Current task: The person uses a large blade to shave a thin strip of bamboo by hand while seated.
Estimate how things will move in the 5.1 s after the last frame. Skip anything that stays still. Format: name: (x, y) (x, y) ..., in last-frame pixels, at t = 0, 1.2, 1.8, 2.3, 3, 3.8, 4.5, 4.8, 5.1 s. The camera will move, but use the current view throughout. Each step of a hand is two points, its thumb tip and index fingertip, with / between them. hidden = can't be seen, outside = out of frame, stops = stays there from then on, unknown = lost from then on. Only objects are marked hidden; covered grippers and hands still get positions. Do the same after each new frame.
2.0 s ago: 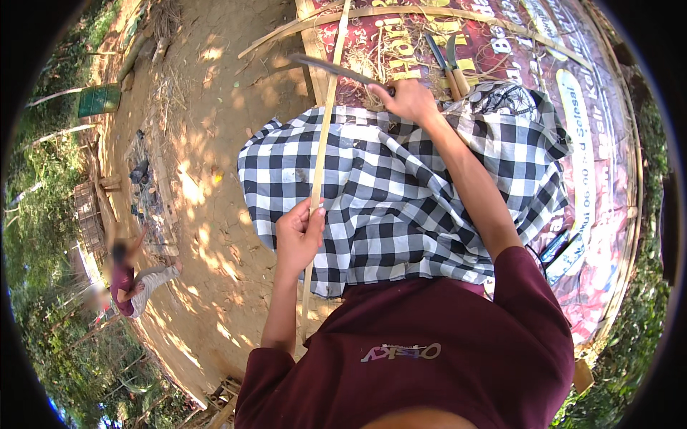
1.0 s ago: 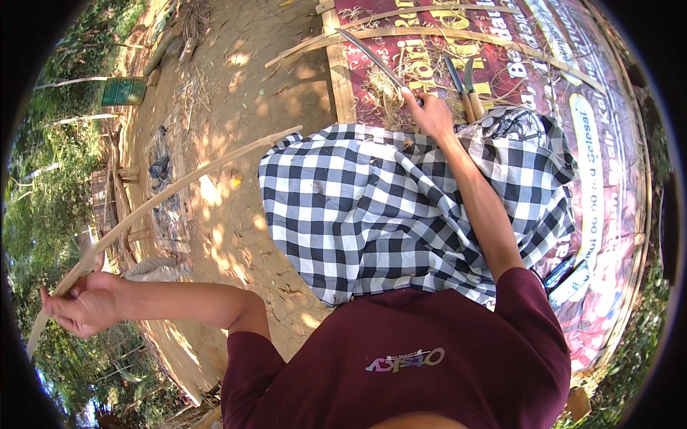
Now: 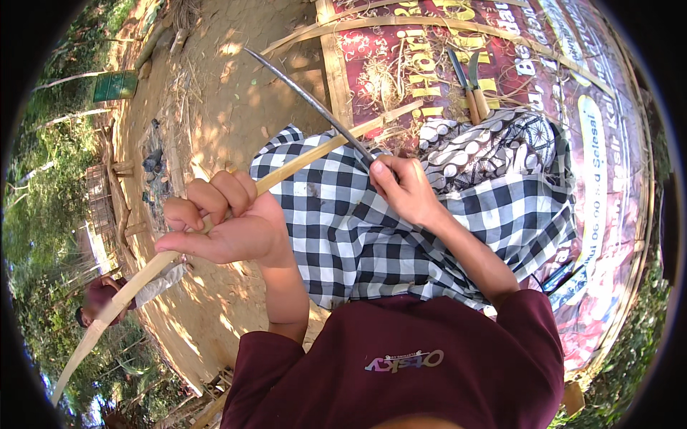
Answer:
thin bamboo strip: (274, 178) (293, 199) (312, 194) (294, 212) (306, 205) (290, 212) (316, 195) (300, 212) (285, 211)
large machete blade: (322, 110) (303, 171) (296, 190) (309, 181) (277, 202) (300, 184) (292, 194) (299, 183) (290, 186)
left hand: (148, 255)/(199, 222) (177, 295)/(241, 262) (189, 299)/(254, 271) (193, 290)/(250, 270) (198, 291)/(254, 272) (188, 292)/(244, 272) (197, 305)/(253, 278) (196, 306)/(251, 278) (181, 285)/(237, 266)
right hand: (369, 166)/(375, 180) (359, 234)/(373, 237) (352, 249)/(372, 243) (349, 242)/(369, 244) (337, 253)/(358, 249) (342, 236)/(366, 241) (351, 239)/(372, 240) (355, 232)/(374, 236) (335, 235)/(361, 235)

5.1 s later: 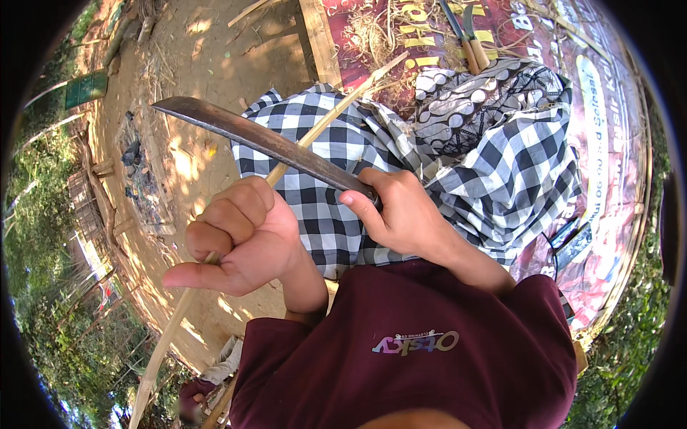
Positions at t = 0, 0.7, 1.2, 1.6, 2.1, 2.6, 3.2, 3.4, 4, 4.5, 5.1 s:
thin bamboo strip: (277, 174) (310, 145) (315, 148) (250, 214) (246, 223) (283, 188) (269, 220) (264, 233) (278, 209) (272, 202) (268, 227)
large machete blade: (279, 147) (269, 155) (275, 157) (275, 155) (265, 179) (247, 217) (272, 148) (253, 194) (300, 136) (283, 141) (270, 194)
left hand: (163, 285)/(226, 250) (179, 299)/(248, 253) (175, 305)/(244, 257) (148, 377)/(190, 334) (154, 391)/(199, 343) (161, 402)/(205, 348) (168, 408)/(213, 357) (171, 416)/(217, 361) (170, 405)/(216, 351) (162, 396)/(213, 339) (171, 401)/(222, 342)
right hand: (339, 198)/(366, 196) (341, 208)/(367, 200) (346, 204)/(376, 192) (338, 202)/(371, 199) (342, 229)/(371, 209) (333, 247)/(363, 219) (349, 194)/(380, 188) (337, 227)/(370, 202) (359, 198)/(390, 187) (352, 187)/(384, 181) (357, 211)/(385, 189)

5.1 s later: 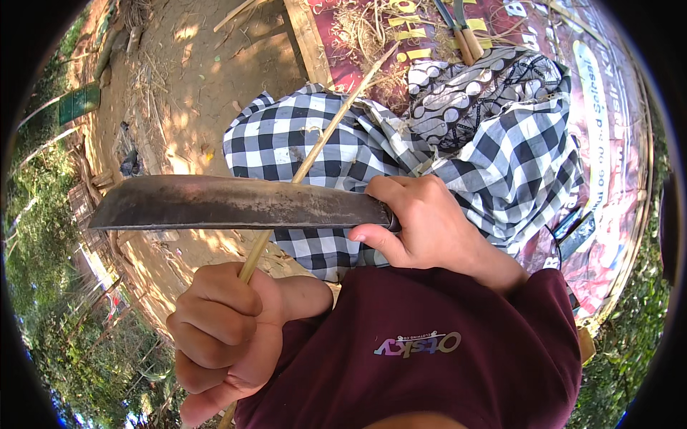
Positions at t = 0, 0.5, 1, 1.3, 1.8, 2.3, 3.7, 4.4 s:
thin bamboo strip: (261, 242) (278, 210) (273, 207) (261, 203) (256, 197) (251, 190) (262, 185) (255, 181)
large machete blade: (263, 205) (271, 163) (292, 103) (257, 158) (261, 126) (312, 86) (318, 74) (265, 119)
left hand: (179, 417)/(223, 358) (179, 417)/(224, 356) (175, 411)/(217, 348) (160, 398)/(203, 347) (151, 377)/(196, 333) (141, 364)/(188, 328) (149, 382)/(199, 336) (142, 363)/(186, 320)
right hand: (352, 218)/(381, 192) (348, 200)/(383, 182) (345, 157)/(379, 153) (325, 187)/(366, 174) (328, 163)/(362, 156) (363, 132)/(387, 145) (360, 113)/(391, 126) (331, 139)/(361, 132)

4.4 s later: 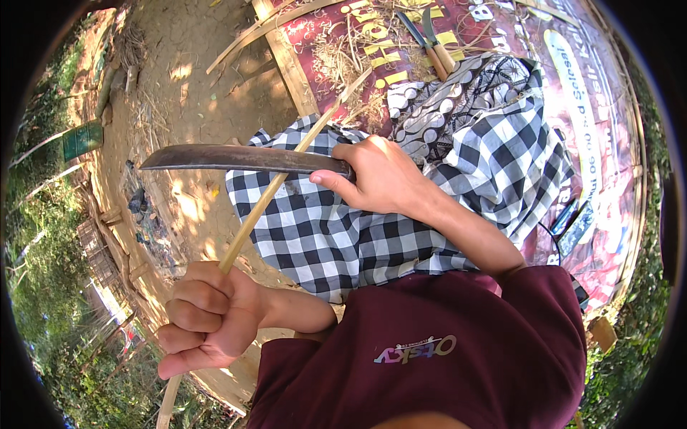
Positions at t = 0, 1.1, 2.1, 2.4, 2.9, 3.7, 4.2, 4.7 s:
thin bamboo strip: (254, 214) (260, 208) (276, 214) (258, 215) (271, 220) (254, 215) (246, 217) (251, 221)
large machete blade: (261, 159) (363, 87) (285, 135) (273, 148) (280, 147) (288, 119) (274, 156) (276, 161)
left hand: (158, 371)/(200, 334) (159, 356)/(206, 320) (179, 388)/(227, 334) (164, 366)/(211, 322) (185, 380)/(230, 331) (165, 359)/(209, 322) (159, 331)/(198, 309) (165, 340)/(208, 315)
right hand: (320, 173)/(348, 162) (374, 106)/(402, 122) (345, 172)/(363, 183) (324, 184)/(352, 186) (338, 175)/(360, 184) (338, 152)/(362, 166) (324, 177)/(353, 183) (331, 180)/(357, 181)

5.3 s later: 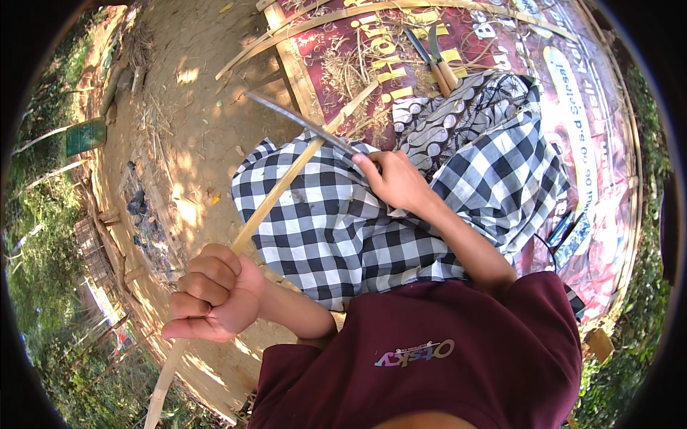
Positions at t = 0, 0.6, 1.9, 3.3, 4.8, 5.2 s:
thin bamboo strip: (259, 214) (272, 223) (302, 231) (277, 233) (258, 228) (204, 239)
large machete blade: (311, 127) (307, 162) (316, 144) (310, 134) (319, 107) (299, 120)
left hand: (160, 335)/(208, 310) (187, 378)/(217, 316) (257, 408)/(268, 331) (223, 395)/(233, 322) (188, 364)/(216, 306) (178, 236)/(228, 225)
right hand: (354, 161)/(371, 172) (356, 183)/(383, 190) (363, 180)/(383, 184) (347, 164)/(373, 172) (341, 139)/(366, 148) (329, 147)/(360, 154)

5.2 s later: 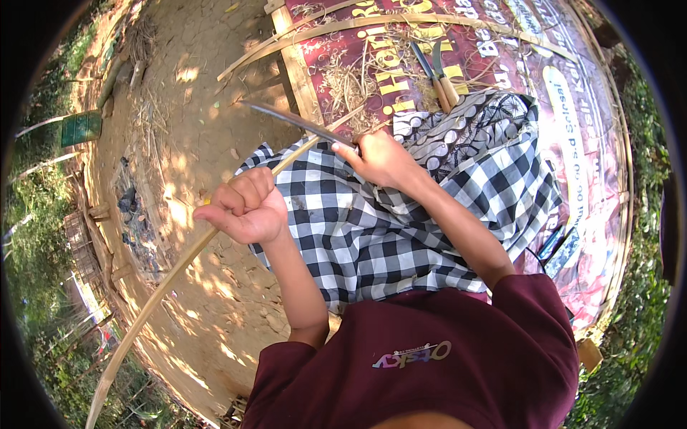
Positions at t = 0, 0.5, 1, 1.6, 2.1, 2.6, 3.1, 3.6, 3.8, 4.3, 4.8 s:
thin bamboo strip: (207, 236) (180, 203) (172, 186) (181, 194) (173, 181) (173, 192) (186, 201) stops
large machete blade: (306, 124) (296, 111) (330, 90) (302, 94) (289, 95) (271, 108) (279, 104) (275, 103) (302, 91) (310, 91) (293, 96)
left hand: (180, 231)/(233, 223) (150, 193)/(196, 188) (144, 172)/(192, 171) (152, 182)/(200, 179) (146, 166)/(194, 168) (144, 181)/(190, 177) (157, 186)/(205, 181) (152, 185)/(200, 182) (151, 189)/(197, 185) unknown
right hand: (335, 153)/(363, 163) (325, 130)/(357, 143) (344, 103)/(365, 114) (329, 109)/(352, 131) (323, 109)/(351, 131) (307, 124)/(336, 139) (316, 117)/(340, 134) (316, 116)/(338, 134) (328, 104)/(347, 128) (327, 107)/(344, 122) (318, 111)/(341, 132)

